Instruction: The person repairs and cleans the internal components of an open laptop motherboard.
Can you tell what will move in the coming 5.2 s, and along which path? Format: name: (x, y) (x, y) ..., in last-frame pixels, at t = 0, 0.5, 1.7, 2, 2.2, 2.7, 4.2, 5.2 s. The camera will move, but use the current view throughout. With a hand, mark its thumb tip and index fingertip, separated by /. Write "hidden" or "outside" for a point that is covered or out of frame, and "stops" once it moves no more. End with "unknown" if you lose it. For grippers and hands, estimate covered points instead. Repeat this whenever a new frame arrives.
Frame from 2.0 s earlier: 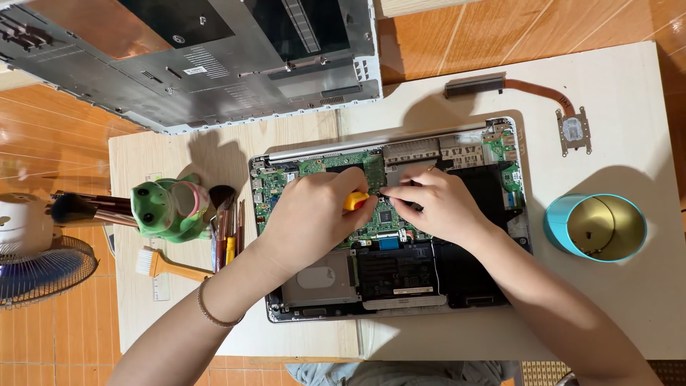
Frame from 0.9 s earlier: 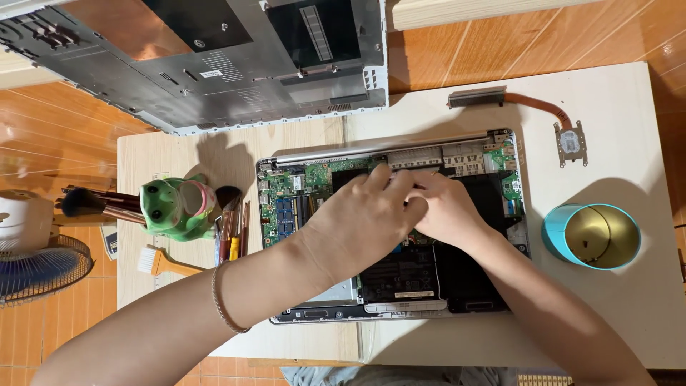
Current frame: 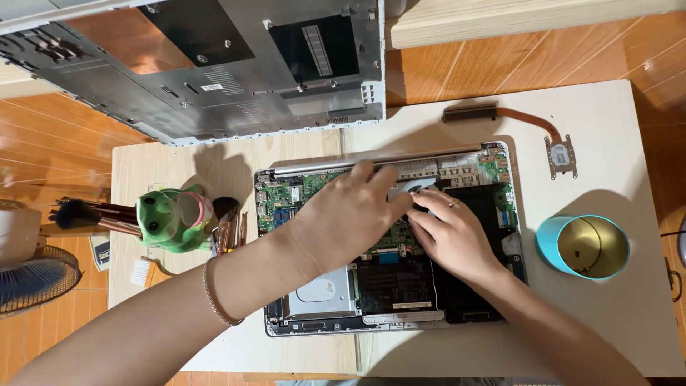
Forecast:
left hand: (375, 209)/(387, 195) (378, 217)/(369, 212) (393, 228)/(400, 221) (368, 217)/(366, 217) (368, 233)/(368, 229) (363, 227)/(363, 225) (382, 218)/(381, 214) (351, 240)/(359, 232)
right hand: (413, 223)/(410, 213) (411, 223)/(407, 213) (415, 226)/(416, 219) (411, 224)/(408, 214) (412, 224)/(410, 215) (418, 233)/(398, 217) (411, 233)/(406, 223) (408, 235)/(387, 216)

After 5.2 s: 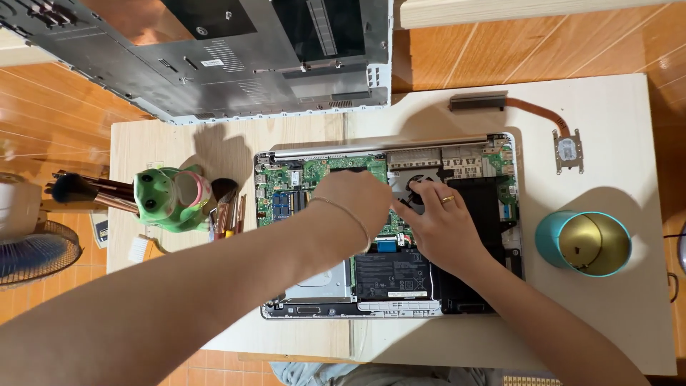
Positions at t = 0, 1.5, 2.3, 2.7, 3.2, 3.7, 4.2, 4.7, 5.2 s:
yellow-handled screwdriver: hidden (416, 257) (416, 261) (347, 279) (354, 315) (365, 371) (377, 357) (381, 354) (378, 349)
teal round tin with screws: (586, 242) (586, 242) (586, 242) (584, 249) (455, 270) (429, 287) stops
left hand: (356, 225)/(364, 217) (413, 226)/(420, 197) (419, 231)/(425, 201) (354, 298)/(344, 265) unknown
right hand: (413, 223)/(393, 202) (467, 198)/(463, 168) (553, 282)/(656, 219) (548, 271)/(673, 217) (433, 305)/(530, 264) (415, 314)/(479, 316) (416, 318)/(471, 322) stops

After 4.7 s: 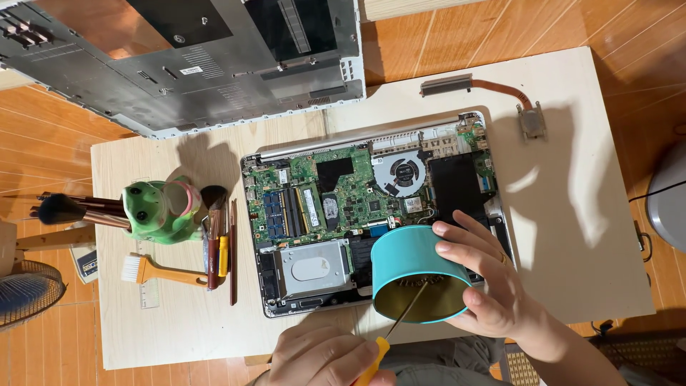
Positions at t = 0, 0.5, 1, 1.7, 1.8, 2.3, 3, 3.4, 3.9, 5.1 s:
yellow-handled screwdriver: (384, 342) (381, 337) (356, 336) (378, 179) (384, 173) (387, 164) (389, 167) (390, 169) (374, 177) (391, 159)
teal round tin with screws: (420, 274) (421, 272) (499, 230) (561, 193) stops
left hand: (398, 376)/(372, 344) (390, 371)/(369, 343) (345, 350)/(332, 329) (368, 179)/(369, 178) (376, 171)/(376, 171) (383, 167)/(380, 165) (386, 170)/(384, 167) (386, 172)/(384, 168) (369, 180)/(367, 177) (406, 153)/(398, 152)
right hand: (411, 303)/(466, 291) (412, 301)/(464, 288) (467, 260)/(547, 197) (535, 211)/(607, 161) (543, 210)/(620, 166) (451, 186)/(448, 158) (447, 177)/(445, 146) (446, 174)/(442, 145) (445, 175)/(434, 151) (428, 196)/(426, 169)

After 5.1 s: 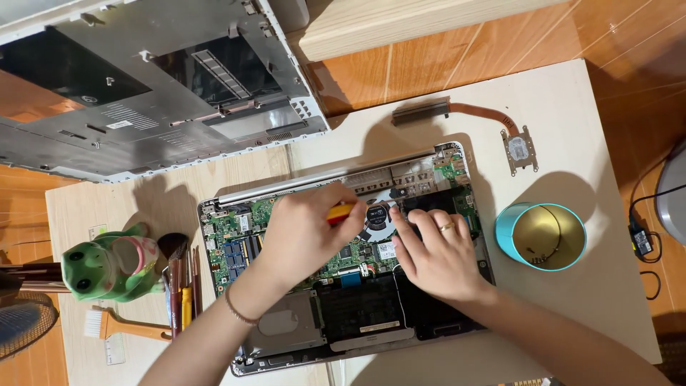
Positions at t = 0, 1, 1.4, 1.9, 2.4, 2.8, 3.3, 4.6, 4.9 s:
yellow-handled screwdriver: (345, 211) (359, 195) hidden hidden hidden hidden hidden hidden hidden
left hand: (361, 206)/(354, 203) (374, 191)/(363, 190) (415, 195)/(400, 198) (433, 206)/(418, 203) (427, 194)/(433, 181) (432, 199)/(425, 189) (432, 198)/(419, 185) (430, 210)/(439, 201) (422, 194)/(423, 194)
right hand: (397, 239)/(394, 211) (393, 246)/(395, 212) (398, 251)/(403, 231) stops

